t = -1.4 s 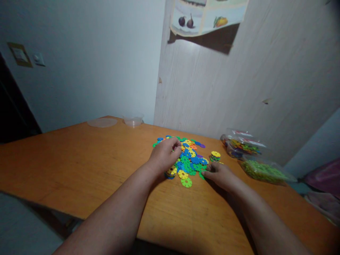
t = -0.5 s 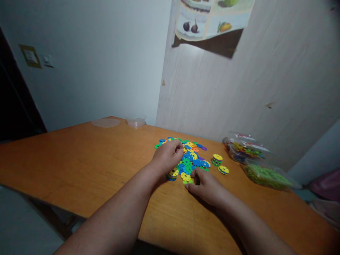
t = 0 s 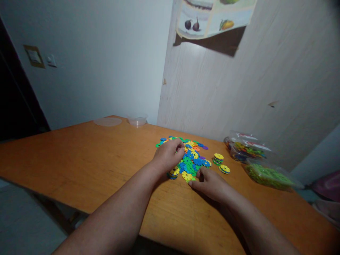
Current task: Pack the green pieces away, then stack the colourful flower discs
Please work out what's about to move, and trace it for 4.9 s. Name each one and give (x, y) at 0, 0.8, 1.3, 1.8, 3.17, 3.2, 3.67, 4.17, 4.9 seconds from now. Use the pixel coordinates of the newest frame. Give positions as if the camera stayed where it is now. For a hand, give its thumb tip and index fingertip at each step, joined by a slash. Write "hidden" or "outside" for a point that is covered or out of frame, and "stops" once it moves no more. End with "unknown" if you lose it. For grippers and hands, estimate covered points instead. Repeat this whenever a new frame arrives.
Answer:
yellow flower disc: (187, 176) (187, 175) (194, 170) (208, 176) stops
yellow-topped stack of flower discs: (174, 174) (174, 174) (174, 174) (174, 174) (172, 172) (172, 172) (188, 184) (232, 188) (232, 178)
left hand: (183, 150)/(183, 151) (183, 150)/(183, 152) (183, 150)/(184, 152) (183, 150)/(183, 151) (173, 168)/(171, 169) (173, 168)/(171, 169) (187, 181)/(186, 184) (228, 188)/(226, 188) (202, 159)/(203, 158)
right hand: (191, 182)/(198, 180) (184, 178)/(191, 177) (197, 167)/(202, 169) (209, 172)/(215, 174) (173, 171)/(178, 178) (173, 171)/(178, 178) (186, 183)/(191, 189) (227, 186)/(231, 193) (239, 171)/(243, 179)

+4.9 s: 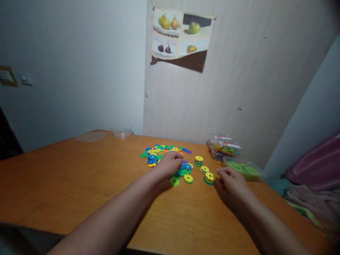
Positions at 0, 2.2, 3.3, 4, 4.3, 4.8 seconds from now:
lime green flower disc: (175, 181) (175, 181) (175, 181) (175, 181) (169, 188) (158, 198)
pile of colourful flower discs: (164, 154) (159, 166) (152, 172) (143, 175) (140, 173) (138, 172)
left hand: (182, 163)/(183, 163) (153, 155)/(149, 154) (149, 155)/(145, 156) (152, 153)/(147, 155) (161, 161)/(156, 161) (153, 164)/(153, 164)
right hand: (214, 170)/(218, 177) (167, 148)/(170, 149) (155, 147)/(156, 149) (153, 164)/(151, 162) (155, 186)/(160, 172) (152, 185)/(149, 174)

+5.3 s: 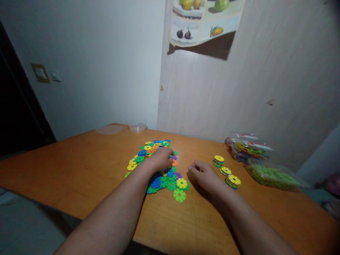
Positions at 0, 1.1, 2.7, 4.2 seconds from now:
yellow flower disc: (182, 183) (193, 171) (194, 171) hidden
green flower disc: hidden hidden (189, 180) (192, 171)
left hand: (170, 160)/(173, 159) (177, 163)/(177, 163) (176, 161)/(177, 160) (172, 179)/(171, 171)
right hand: (189, 169)/(191, 175) (196, 169)/(197, 170) unknown

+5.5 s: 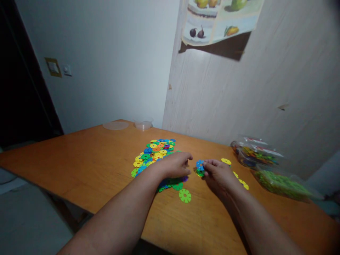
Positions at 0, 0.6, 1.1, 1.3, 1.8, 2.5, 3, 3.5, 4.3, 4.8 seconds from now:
lime green flower disc: (185, 196) (185, 196) (187, 192) (199, 171) (200, 172) (200, 172) (200, 172) hidden hidden hidden
yellow flower disc: hidden hidden (174, 165) (173, 168) (175, 168) (199, 166) (205, 169) (201, 170) (205, 166) (204, 167)
left hand: (190, 172)/(193, 161) (175, 161)/(179, 161) (172, 173)/(171, 167) (170, 174)/(169, 168) (171, 168)/(173, 167) (180, 158)/(182, 157) (175, 165)/(174, 159) (169, 160)/(170, 156) (165, 156)/(165, 154) (174, 153)/(179, 151)
right hand: (201, 163)/(203, 167) (194, 174)/(198, 176) (188, 198)/(190, 190) (200, 171)/(204, 170) (204, 165)/(206, 168) (196, 170)/(198, 164) (202, 171)/(204, 169) (196, 172)/(200, 166) (199, 166)/(204, 163) (197, 163)/(198, 156)

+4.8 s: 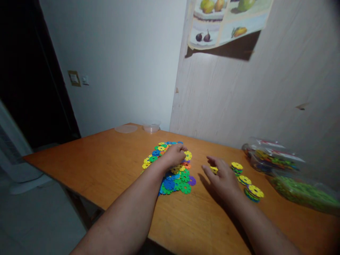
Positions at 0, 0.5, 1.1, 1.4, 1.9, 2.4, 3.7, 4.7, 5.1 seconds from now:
yellow flower disc: (188, 155) (200, 162) (214, 169) (215, 170) hidden hidden hidden hidden hidden
blue flower disc: hidden hidden hidden hidden (190, 167) (194, 178) (214, 170) stops
blue flower disc: hidden hidden hidden hidden hidden hidden (186, 160) (198, 167) (218, 165)
left hand: (182, 156)/(187, 154) (189, 158)/(190, 152) (176, 160)/(176, 159) (175, 164)/(178, 162) (190, 162)/(193, 160) (190, 156)/(191, 151) (186, 164)/(185, 162) (197, 169)/(198, 156) (183, 150)/(184, 144)

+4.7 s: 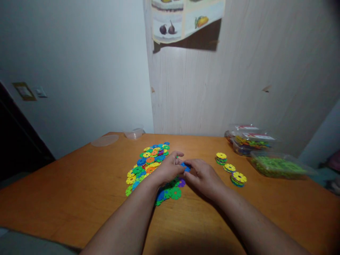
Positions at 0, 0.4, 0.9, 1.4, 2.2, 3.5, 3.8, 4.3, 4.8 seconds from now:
blue flower disc: (185, 168) (205, 159) (203, 165) (202, 165) hidden hidden hidden hidden hidden
green flower disc: hidden hidden hidden hidden (175, 160) (203, 164) (200, 168) hidden hidden
left hand: (185, 171)/(185, 156) (169, 153)/(169, 147) (163, 157)/(165, 157) (164, 168)/(166, 167) (173, 159)/(176, 158) (169, 174)/(168, 171) (167, 165)/(167, 169) (165, 159)/(166, 162) (174, 164)/(175, 161)
right hand: (187, 172)/(183, 164) (205, 161)/(204, 158) (201, 167)/(200, 165) (197, 166)/(197, 163) (190, 170)/(189, 163) (199, 163)/(201, 159) (194, 168)/(193, 163) (191, 171)/(190, 166) (187, 172)/(187, 159)

